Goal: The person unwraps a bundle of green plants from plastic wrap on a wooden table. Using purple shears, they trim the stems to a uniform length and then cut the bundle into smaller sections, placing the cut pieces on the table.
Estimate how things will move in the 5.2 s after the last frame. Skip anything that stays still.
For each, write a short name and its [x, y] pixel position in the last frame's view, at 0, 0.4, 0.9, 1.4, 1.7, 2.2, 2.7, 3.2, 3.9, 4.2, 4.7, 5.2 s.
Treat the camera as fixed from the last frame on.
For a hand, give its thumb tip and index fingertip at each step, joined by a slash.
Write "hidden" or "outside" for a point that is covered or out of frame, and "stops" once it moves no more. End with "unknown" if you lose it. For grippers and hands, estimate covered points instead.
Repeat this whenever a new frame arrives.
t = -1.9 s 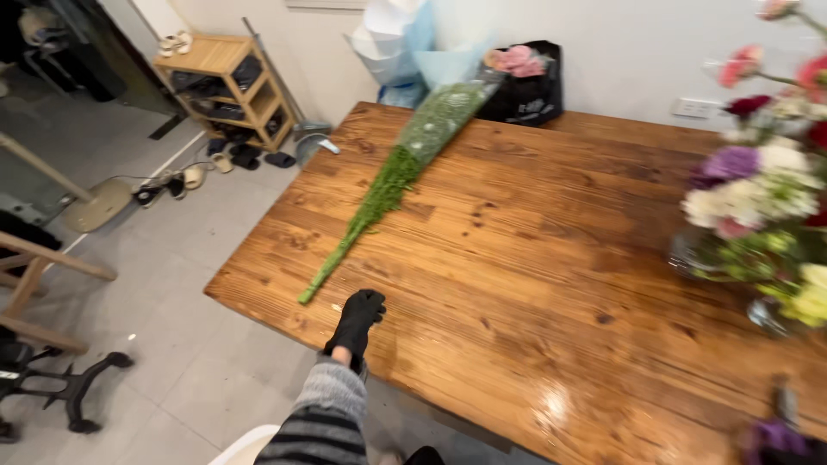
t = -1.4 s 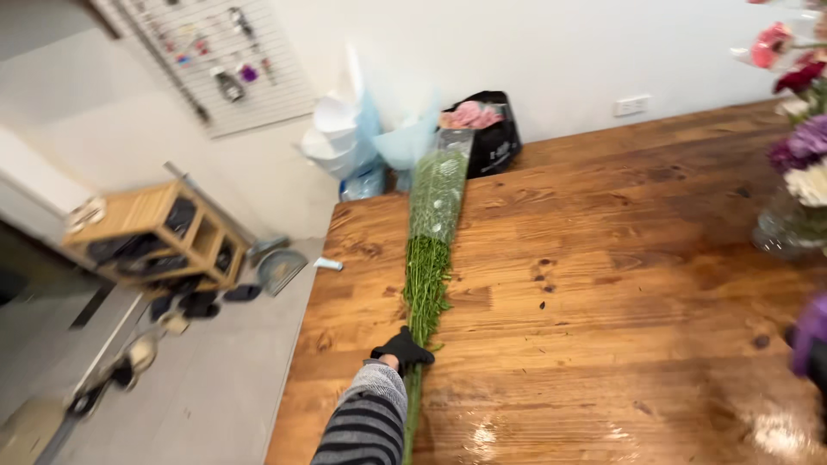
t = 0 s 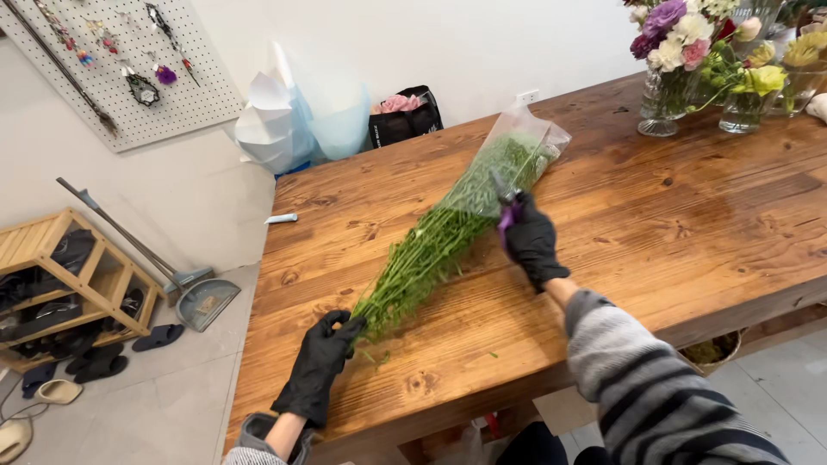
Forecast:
bundle of green plants: [433, 245] [513, 244] [600, 247] [561, 257] [561, 267] [613, 249] [608, 218] [630, 222] [635, 235] [624, 230] [618, 241] [622, 242]
purple shears: [507, 209] [588, 213] [621, 283] [617, 301] [654, 308] [657, 237] [720, 276] [689, 203] [724, 225] [686, 248] [684, 221] [675, 231]
clear plastic wrap: [508, 161] [673, 145] [702, 206] [669, 197] [691, 197] [711, 192] [685, 178] [720, 179] [736, 186] [734, 181] [747, 162] [745, 168]
left hand: [359, 343]/[356, 319] [405, 305]/[394, 300] [611, 258]/[607, 246] [546, 190]/[530, 196] [518, 200]/[506, 185] [677, 215]/[662, 192] [610, 173]/[605, 178] [657, 187]/[664, 167] [669, 179]/[660, 146] [664, 178]/[668, 157] [664, 182]/[678, 185] [656, 189]/[658, 199]
right hand: [501, 214]/[519, 198] [560, 210]/[582, 188] [599, 277]/[627, 256] [603, 308]/[621, 275] [631, 308]/[655, 286] [645, 224]/[665, 215] [684, 271]/[702, 267] [687, 190]/[704, 181] [695, 211]/[720, 197] [732, 217]/[650, 233] [726, 198]/[661, 209] [712, 204]/[662, 214]

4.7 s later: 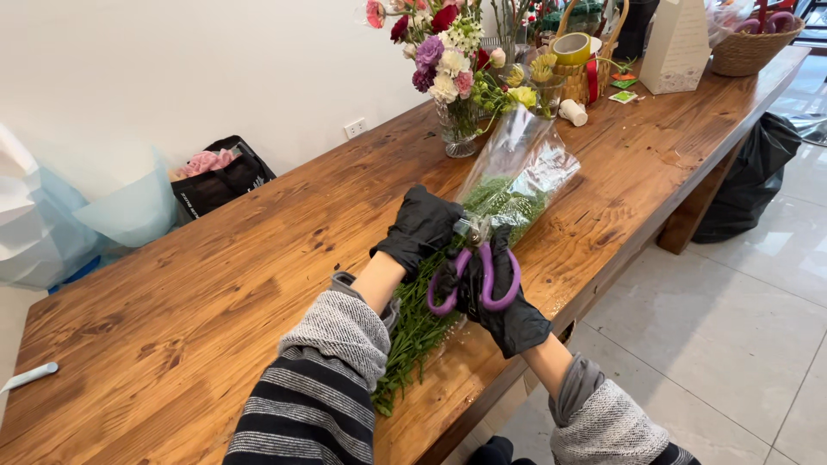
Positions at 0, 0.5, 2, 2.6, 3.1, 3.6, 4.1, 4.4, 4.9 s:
bundle of green plants: [421, 304] [422, 309] [412, 277] [442, 233] [407, 268] [407, 268] [359, 344] [313, 319] [354, 218]
purple shears: [476, 262] [476, 267] [496, 219] [519, 205] [551, 224] [549, 223] [454, 362] [449, 362] [448, 356]
clear plastic wrap: [514, 183] [513, 192] [457, 230] [474, 187] [461, 197] [452, 256] stops
left hand: [457, 215]/[470, 215] [452, 225]/[456, 234] [418, 220]/[411, 215] [458, 191]/[455, 183] [361, 172]/[365, 177] [336, 215]/[317, 202] [317, 423]/[292, 393] [249, 373]/[240, 358] [287, 269]/[288, 265]
right hand: [502, 232]/[454, 254] [497, 233]/[461, 253] [490, 213]/[502, 207] [492, 209]/[505, 187] [536, 236]/[544, 214] [530, 228]/[542, 232] [445, 375]/[437, 347] [438, 381]/[435, 359] [430, 380]/[432, 357]

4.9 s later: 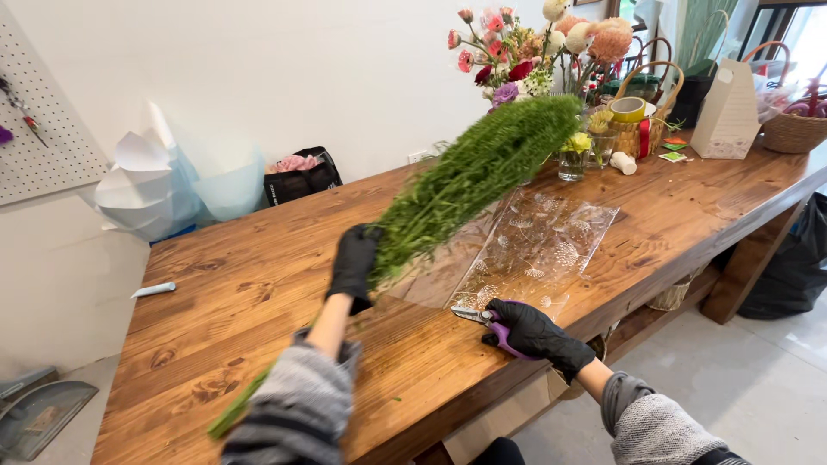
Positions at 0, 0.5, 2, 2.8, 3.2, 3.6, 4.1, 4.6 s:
bundle of green plants: [446, 194] [483, 235] [459, 222] [398, 146] [319, 219] [289, 309] [298, 317] [292, 320]
purple shears: [495, 325] [493, 326] [523, 312] [614, 326] [599, 332] [569, 269] [556, 268] [553, 262]
left hand: [386, 226]/[384, 227] [445, 266]/[441, 250] [428, 288]/[402, 275] [461, 184]/[452, 194] [407, 237]/[432, 200] [419, 252]/[436, 234] [456, 261]/[451, 252] [453, 257]/[447, 262]
right hand: [477, 342]/[481, 325] [474, 343]/[475, 319] [525, 309]/[512, 299] [607, 300]/[578, 325] [574, 318]/[566, 331] [551, 273]/[571, 262] [533, 267]/[548, 255] [535, 279]/[553, 269]

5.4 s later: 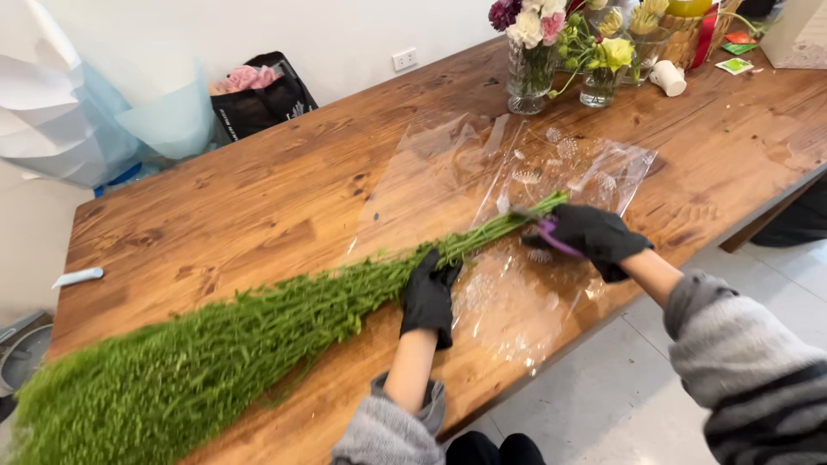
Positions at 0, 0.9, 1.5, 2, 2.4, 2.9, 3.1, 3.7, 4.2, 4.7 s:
bundle of green plants: [265, 338] [288, 330] [295, 328] [295, 327] [294, 323] [300, 314] [300, 318] [276, 335] stops
purple shears: [549, 229] [562, 228] [551, 234] [543, 232] [546, 230] [542, 231] [544, 239] [474, 291] [481, 291] [483, 288]
left hand: [441, 255]/[440, 254] [434, 241]/[407, 282] [434, 246]/[410, 267] [433, 242]/[423, 248] [436, 238]/[428, 248] [431, 228]/[433, 251] [449, 257]/[459, 273] [361, 380]/[327, 285] stops
right hand: [531, 238]/[552, 224] [559, 242]/[572, 231] [556, 235]/[561, 225] [556, 232]/[558, 225] [553, 228]/[554, 223] [552, 234]/[550, 230] [536, 246]/[533, 239] [456, 298]/[485, 292] [468, 289]/[489, 280] [469, 289]/[490, 280]

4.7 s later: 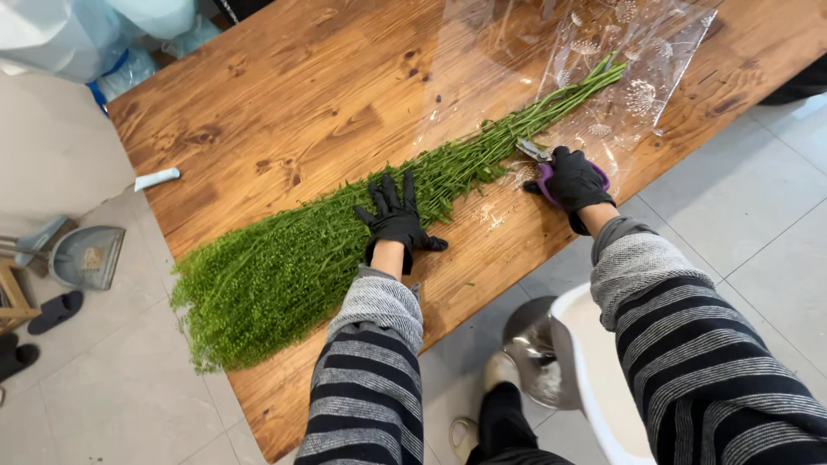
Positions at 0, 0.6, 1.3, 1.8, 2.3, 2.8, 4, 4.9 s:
bundle of green plants: [375, 226] [369, 208] [355, 178] [352, 132] [381, 77] [467, 52] [455, 55] [452, 52]
purple shears: [548, 167] [545, 167] [543, 171] [538, 168] [551, 164] [578, 146] [596, 74] [580, 41]
left hand: [448, 252]/[409, 173] [442, 240]/[410, 157] [418, 178]/[417, 131] [405, 141]/[418, 101] [447, 102]/[460, 60] [533, 38]/[507, 34] [528, 29]/[524, 62] [523, 25]/[514, 8]
right hand: [537, 168]/[553, 159] [534, 177]/[548, 167] [517, 184]/[549, 164] [510, 182]/[546, 162] [552, 168]/[553, 161] [568, 162]/[548, 152] [579, 67]/[569, 65] [572, 41]/[564, 28]

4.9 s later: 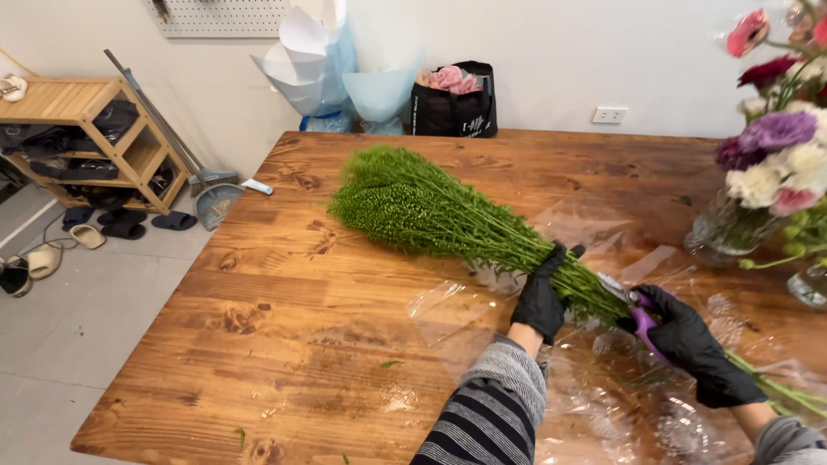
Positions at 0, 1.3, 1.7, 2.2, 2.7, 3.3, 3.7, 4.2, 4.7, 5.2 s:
bundle of green plants: [481, 235] [414, 266] [393, 263] [387, 265] [387, 270] [415, 278] [410, 277] [409, 275] [409, 279] [415, 279]
purple shears: [640, 314] [767, 426] [752, 436] [727, 420] [753, 438] [753, 430] [740, 425] [749, 429] [771, 423] [762, 434]
left hand: [566, 258]/[573, 240] [518, 254]/[522, 255] [513, 256]/[505, 261] [530, 283]/[513, 279] [474, 284]/[486, 277] [519, 275]/[540, 273] [523, 273]/[517, 281] [494, 291]/[507, 294] [498, 283]/[519, 279] [511, 300]/[523, 294]
right hand: [631, 308]/[630, 292] [760, 385]/[722, 401] [738, 401]/[737, 452] [699, 399]/[689, 415] [743, 420]/[710, 397] [726, 414]/[700, 401] [710, 415]/[705, 425] [723, 425]/[712, 423] [762, 407]/[719, 385] [747, 423]/[728, 405]

